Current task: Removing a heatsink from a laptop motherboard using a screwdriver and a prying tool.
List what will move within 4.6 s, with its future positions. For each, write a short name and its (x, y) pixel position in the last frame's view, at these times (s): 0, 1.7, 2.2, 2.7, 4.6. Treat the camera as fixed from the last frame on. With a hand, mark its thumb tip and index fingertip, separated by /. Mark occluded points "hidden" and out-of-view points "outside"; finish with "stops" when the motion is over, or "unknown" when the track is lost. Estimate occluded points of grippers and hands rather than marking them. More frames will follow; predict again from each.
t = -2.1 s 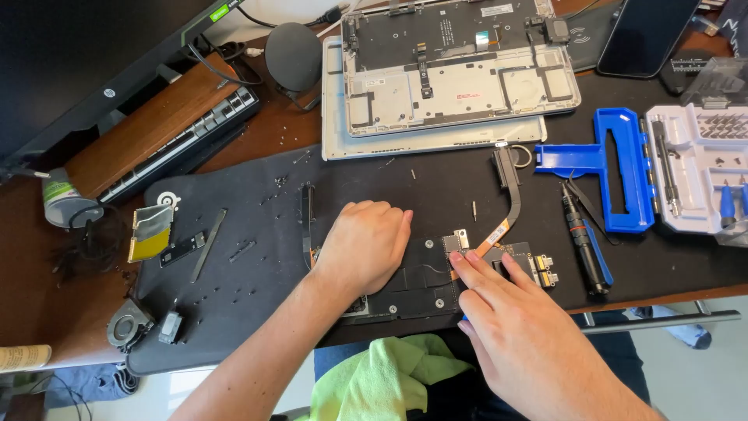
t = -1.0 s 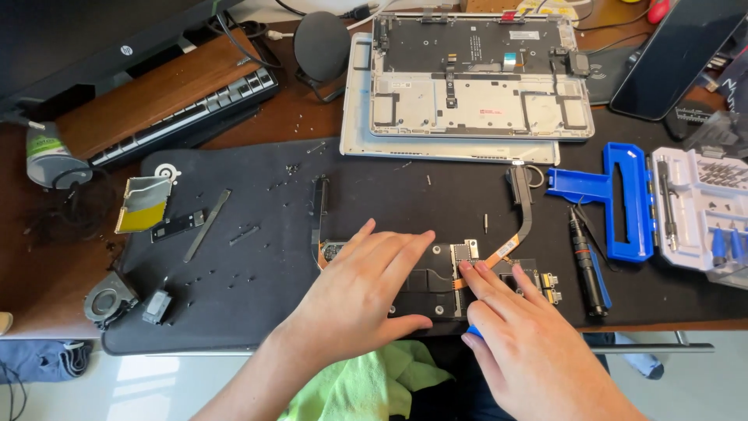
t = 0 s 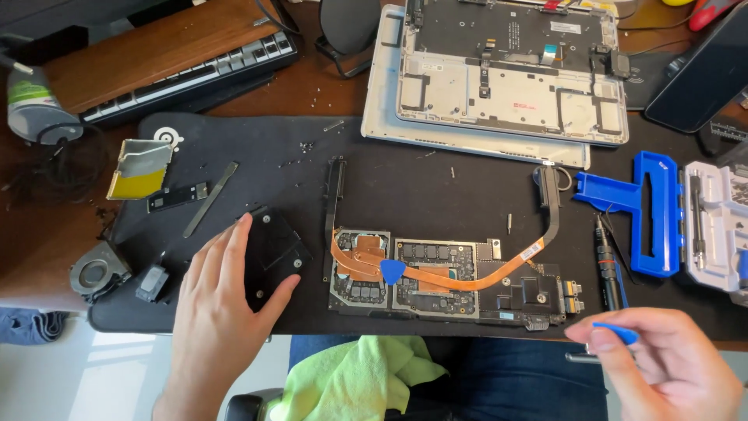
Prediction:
black metal shield plate: (271, 255) (246, 260) stops
motherboard with copper heatsink: (450, 278) (450, 278) (450, 278) (450, 278) (69, 405)
blue triangular prying pick: (616, 333) hidden hidden (377, 156) (387, 148)
blue triangular prying pick: (392, 271) hidden hidden (367, 172) (350, 182)

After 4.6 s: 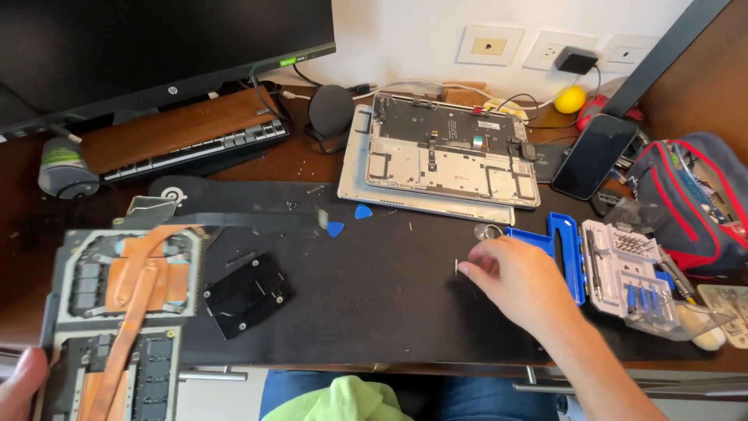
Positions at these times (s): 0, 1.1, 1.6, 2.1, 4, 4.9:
motherboard with copper heatsink: (111, 392) (367, 324) (389, 297) (382, 294) (378, 283) (378, 283)
small silver screwdriver bit: (456, 267) (499, 263) stops
left hand: (126, 314)/(209, 339) (443, 277)/(427, 301) (396, 241)/(371, 260) (373, 254)/(364, 264) unknown
right hand: (469, 269)/(471, 261) (501, 324)/(499, 313) (516, 292)/(506, 293) (482, 289)/(480, 301) outside outside

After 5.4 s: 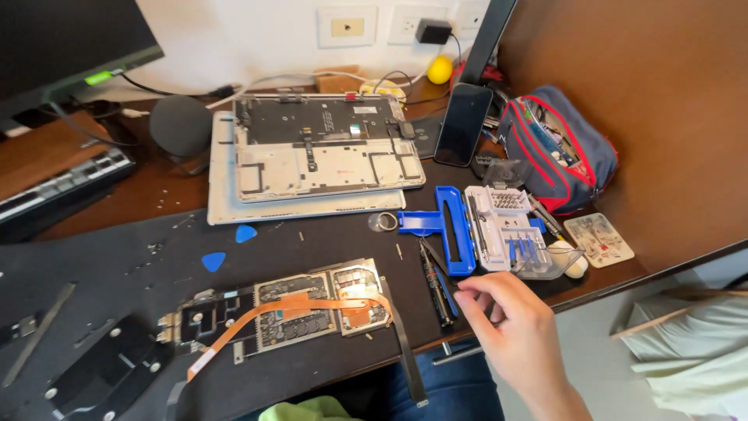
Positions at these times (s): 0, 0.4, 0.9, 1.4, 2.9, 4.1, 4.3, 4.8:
black precision screwdriver: (435, 289) (435, 289) (422, 288) (489, 265) (369, 247) (343, 258) (349, 256) (342, 254)
right hand: (460, 301)/(459, 295) (424, 291)/(440, 282) (425, 291)/(433, 285) (475, 289)/(470, 254) (344, 248)/(348, 247) (329, 259)/(334, 251) (321, 265)/(347, 250) (331, 262)/(315, 249)

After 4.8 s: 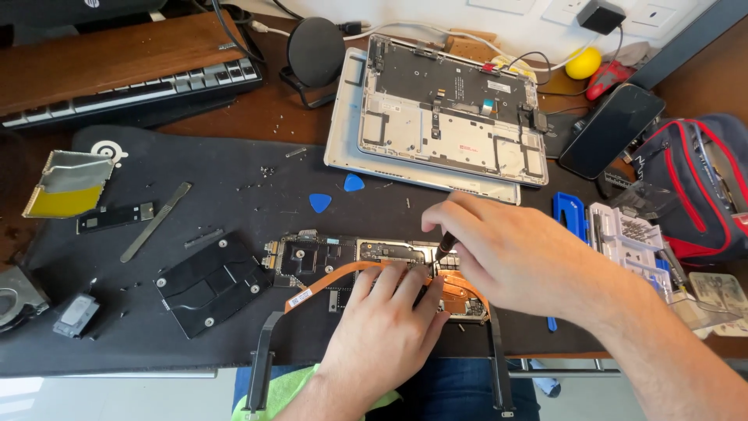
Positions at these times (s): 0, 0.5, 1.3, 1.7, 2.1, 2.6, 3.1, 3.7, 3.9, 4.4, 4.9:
black precision screwdriver: (449, 240) (454, 244) (463, 239) (461, 239) (459, 240) (462, 242) (473, 242) (494, 241) (541, 240) (608, 303) (577, 271)
left hand: (445, 312)/(436, 280) (431, 290)/(431, 266) (408, 249)/(433, 227) (412, 252)/(431, 246) (414, 248)/(432, 239) (424, 251)/(433, 246) (419, 260)/(426, 259) (441, 259)/(440, 266) (444, 255)/(442, 259) (479, 231)/(468, 242) (490, 289)/(476, 262)
right hand: (451, 247)/(433, 228) (452, 240)/(449, 222) (460, 248)/(451, 225) (447, 233)/(465, 230) (458, 253)/(446, 227) (465, 245)/(454, 227) (477, 224)/(479, 226) (495, 223)/(500, 223) (551, 219)/(547, 223) (654, 292)/(632, 294) (609, 258)/(581, 259)

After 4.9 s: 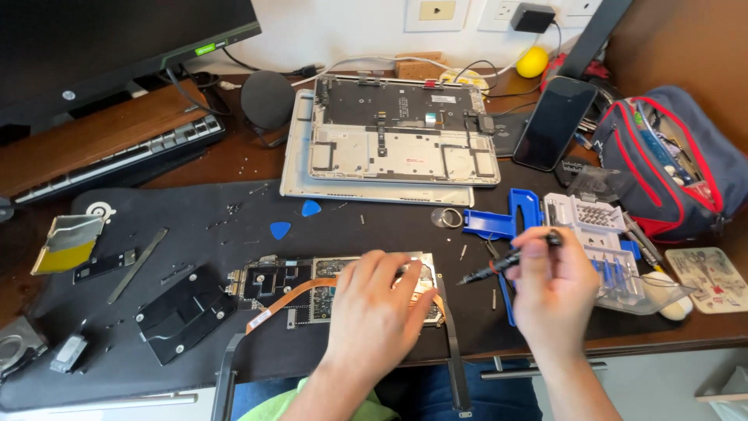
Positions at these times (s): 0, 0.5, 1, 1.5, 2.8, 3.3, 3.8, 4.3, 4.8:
black precision screwdriver: (511, 260) (438, 236) (437, 236) (425, 244) (430, 242) (435, 242) (437, 240) (437, 244) (448, 243)
left hand: (433, 286)/(417, 263) (435, 296)/(403, 270) (434, 294)/(403, 266) (431, 292)/(404, 267) stops
right hand: (533, 242)/(518, 247) (438, 228)/(440, 229) (437, 225)/(439, 227) (407, 239)/(439, 243) (413, 247)/(417, 245) (416, 250)/(413, 230) (424, 247)/(417, 231) (441, 244)/(431, 233) (464, 246)/(456, 233)

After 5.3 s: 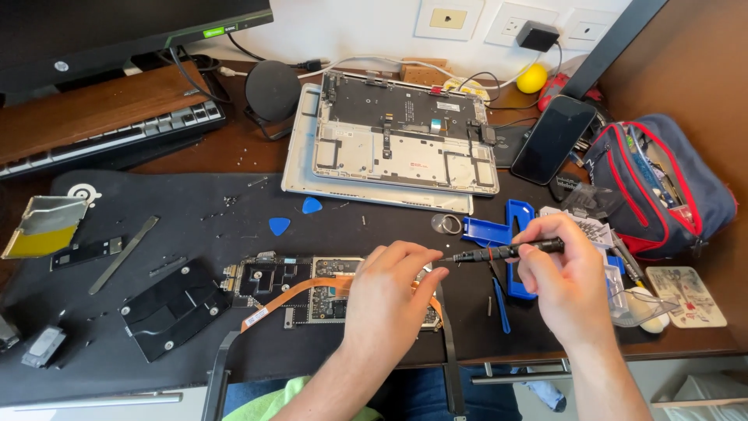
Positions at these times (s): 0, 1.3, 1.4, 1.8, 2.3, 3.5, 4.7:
black precision screwdriver: (505, 251) (504, 301) (485, 299) (454, 295) (455, 293) (428, 297) (425, 283)
left hand: (440, 270)/(439, 255) (416, 311)/(413, 301) (416, 321)/(411, 303) (412, 323)/(404, 309) (411, 324)/(404, 307) (416, 311)/(427, 298) (445, 310)/(440, 296)
right hand: (527, 250)/(522, 245) (526, 292)/(509, 291) (500, 294)/(488, 288) (457, 292)/(458, 284) (453, 290)/(460, 284) (431, 299)/(429, 289) (426, 295)/(428, 260)

